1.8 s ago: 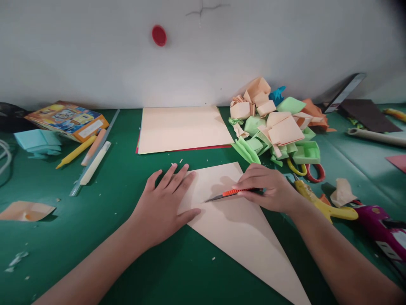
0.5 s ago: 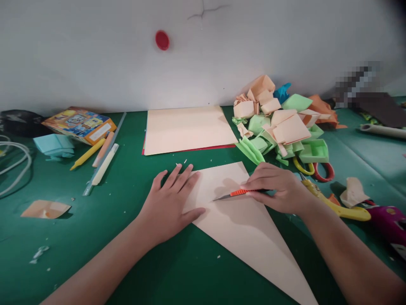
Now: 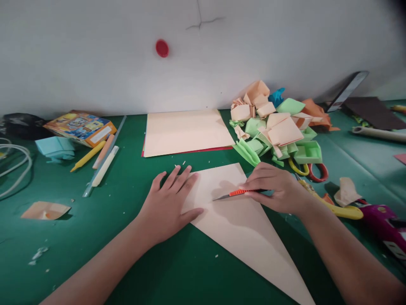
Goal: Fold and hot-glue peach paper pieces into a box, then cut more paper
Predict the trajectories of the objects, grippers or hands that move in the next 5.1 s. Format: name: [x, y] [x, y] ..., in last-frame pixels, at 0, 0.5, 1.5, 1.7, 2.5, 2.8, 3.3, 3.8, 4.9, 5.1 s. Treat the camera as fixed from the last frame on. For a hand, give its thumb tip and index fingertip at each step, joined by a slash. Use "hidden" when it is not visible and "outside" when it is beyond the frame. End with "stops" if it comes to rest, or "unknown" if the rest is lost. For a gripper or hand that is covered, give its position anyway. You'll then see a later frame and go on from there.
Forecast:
right hand: [246, 191]/[240, 192] [247, 192]/[239, 192] [252, 193]/[240, 191] [253, 192]/[242, 192] [255, 190]/[241, 188] [255, 190]/[241, 187] [257, 190]/[242, 188] [258, 189]/[244, 186] [261, 190]/[247, 187] [261, 190]/[247, 187]

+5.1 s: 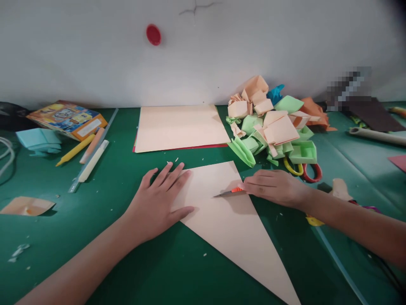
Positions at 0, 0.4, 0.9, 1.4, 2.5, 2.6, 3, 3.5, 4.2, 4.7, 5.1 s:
orange utility knife: [239, 190] [240, 188] [243, 187] [247, 186] [257, 185] [257, 184] [259, 184] [265, 183] [287, 197] [307, 210] [307, 209]
right hand: [253, 190]/[239, 187] [257, 187]/[242, 186] [261, 185]/[246, 184] [266, 184]/[249, 183] [282, 179]/[261, 180] [280, 181]/[262, 180] [284, 180]/[264, 182] [294, 180]/[272, 180] unknown

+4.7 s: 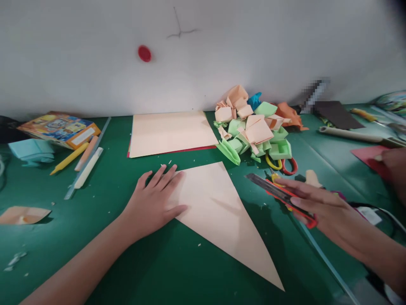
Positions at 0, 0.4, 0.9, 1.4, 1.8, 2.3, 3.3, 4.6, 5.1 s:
orange utility knife: [284, 197] [282, 196] [245, 193] [253, 180] [252, 184] [246, 186] [255, 193] stops
diagonally folded peach paper sheet: [228, 225] [228, 225] [228, 225] [228, 225] [216, 222] [218, 224] [217, 228] stops
peach paper strip: hidden hidden hidden hidden [178, 194] [199, 180] [187, 205] [188, 202] [187, 200]
left hand: [186, 203]/[181, 173] [186, 203]/[182, 173] [186, 203]/[182, 173] [185, 203]/[181, 174] [174, 195]/[168, 192] [193, 205]/[202, 198] [209, 196]/[215, 180] [205, 193]/[217, 181] [204, 191]/[215, 180]
right hand: [288, 195]/[277, 181] [286, 199]/[282, 191] [248, 198]/[254, 185] [249, 192]/[258, 175] [254, 192]/[244, 181] [245, 201]/[233, 193] [229, 225]/[216, 201] stops

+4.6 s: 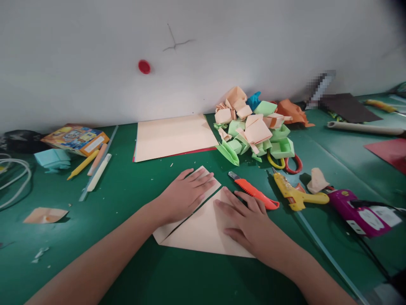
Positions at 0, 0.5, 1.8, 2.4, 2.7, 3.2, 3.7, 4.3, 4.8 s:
diagonally folded peach paper sheet: [214, 227] [214, 230] [230, 228] stops
peach paper strip: [188, 203] [188, 201] [188, 201] [187, 201] [188, 201] [187, 201] [187, 201] [175, 205] [114, 221]
left hand: [205, 195]/[217, 183] [204, 192]/[215, 181] [201, 190]/[208, 187] [201, 191]/[209, 186] [201, 190]/[208, 186] [201, 191]/[208, 187] [200, 190]/[208, 186] [188, 195]/[198, 189] [125, 200]/[133, 188]
right hand: [227, 226]/[215, 204] [227, 227]/[216, 204] [187, 303]/[174, 262] [188, 304]/[174, 264] [190, 303]/[174, 264] outside/[174, 265] [190, 303]/[175, 264] [194, 302]/[176, 272] outside/[177, 277]

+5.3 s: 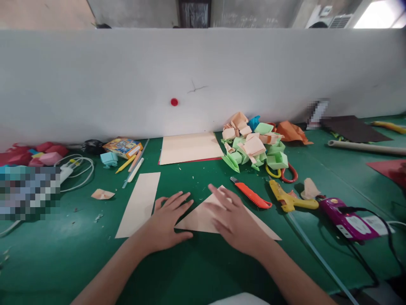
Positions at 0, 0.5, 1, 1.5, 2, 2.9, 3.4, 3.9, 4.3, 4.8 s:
orange utility knife: [251, 195] [251, 195] [251, 195] [248, 191] [245, 187] [250, 190] stops
diagonally folded peach paper sheet: [222, 215] [218, 216] [222, 215] [214, 203] [202, 199] stops
left hand: [189, 230]/[193, 201] [187, 226]/[194, 210] [182, 219]/[186, 216] [166, 200]/[169, 199] [150, 187]/[152, 187] [156, 190]/[157, 188] [158, 190]/[159, 189] stops
right hand: [216, 219]/[205, 206] [229, 209]/[222, 191] [242, 194]/[241, 179] [246, 193]/[239, 184] [238, 200]/[234, 199] [256, 192]/[253, 195] [237, 202]/[236, 206] [277, 179]/[275, 183] [291, 163]/[289, 167] [289, 162]/[287, 165]

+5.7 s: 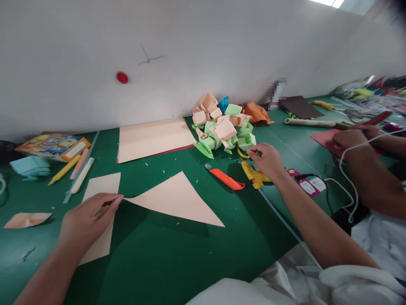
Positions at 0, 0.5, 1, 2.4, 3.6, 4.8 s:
diagonally folded peach paper sheet: [178, 197] [178, 197] [178, 197] [177, 201] [162, 197] [170, 217]
left hand: [119, 200]/[120, 198] [119, 201]/[120, 199] [119, 201]/[119, 198] [121, 202]/[122, 199] [122, 206]/[124, 204] [132, 221]/[153, 208]
right hand: [249, 151]/[247, 154] [247, 153]/[245, 156] [247, 154]/[244, 157] [227, 185]/[224, 188] [200, 202]/[187, 204] [205, 225]/[186, 217]

